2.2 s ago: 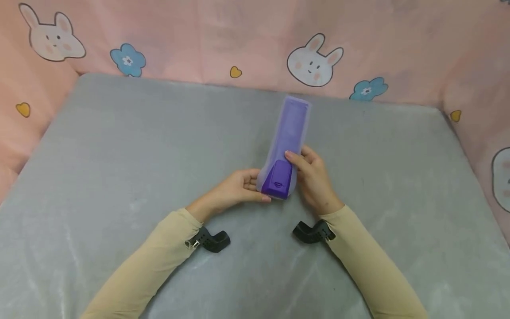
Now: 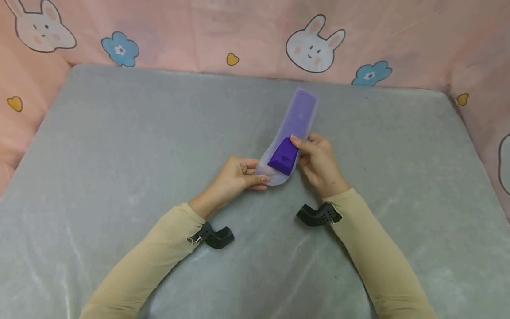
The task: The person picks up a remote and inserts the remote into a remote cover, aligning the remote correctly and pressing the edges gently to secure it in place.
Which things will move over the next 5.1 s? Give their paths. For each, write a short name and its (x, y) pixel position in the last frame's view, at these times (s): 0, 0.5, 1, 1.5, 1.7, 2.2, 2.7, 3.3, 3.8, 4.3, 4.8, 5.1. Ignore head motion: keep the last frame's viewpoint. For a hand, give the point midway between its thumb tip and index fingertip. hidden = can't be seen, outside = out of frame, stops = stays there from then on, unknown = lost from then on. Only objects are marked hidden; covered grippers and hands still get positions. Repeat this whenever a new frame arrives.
purple and white remote control: (295, 132) (294, 129) (296, 131) (301, 128) (297, 130) (293, 133) (300, 129) (292, 132) (285, 132) (285, 132) (281, 136) (281, 136)
right hand: (298, 134) (296, 133) (297, 132) (301, 130) (298, 132) (295, 135) (298, 134) (293, 136) stops

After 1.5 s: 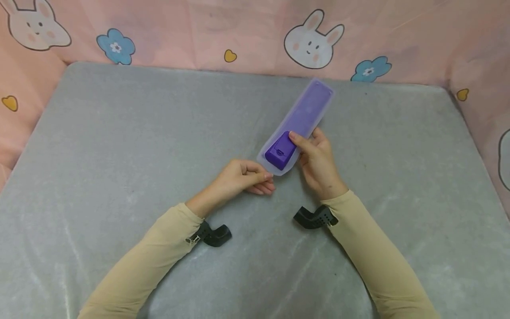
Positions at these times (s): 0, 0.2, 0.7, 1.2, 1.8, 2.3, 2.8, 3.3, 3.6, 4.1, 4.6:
purple and white remote control: (300, 125) (296, 128) (292, 131) (299, 127) (291, 129) (284, 130) (284, 130) (280, 134) (280, 134) (282, 132) (276, 133)
translucent silicone remote cover: (297, 128) (294, 130) (290, 132) (296, 129) (290, 130) (283, 130) (284, 131) (280, 135) (280, 135) (282, 133) (276, 134)
left hand: (278, 180) (276, 175) (275, 175) (276, 178) (272, 168) (275, 168) (276, 170) (276, 169) (275, 169) (273, 163) (269, 153)
right hand: (300, 128) (297, 130) (294, 133) (297, 132) (291, 133) (288, 133) (290, 133) (286, 136) (289, 135) (296, 133) (289, 140)

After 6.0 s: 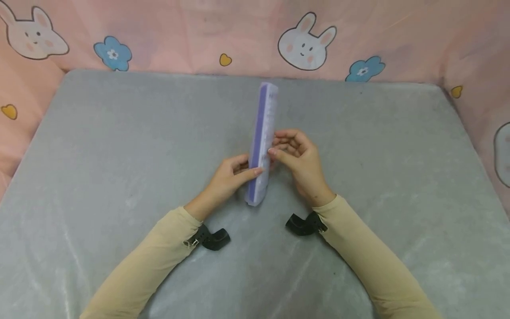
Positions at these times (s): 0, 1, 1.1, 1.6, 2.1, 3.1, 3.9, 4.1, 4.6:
left hand: (269, 164) (265, 159) (265, 158) (264, 154) (263, 151) (261, 151) (259, 153) (258, 159) (255, 157)
right hand: (278, 145) (281, 145) (282, 146) (282, 147) (281, 145) (281, 144) (276, 148) (276, 149) (274, 155)

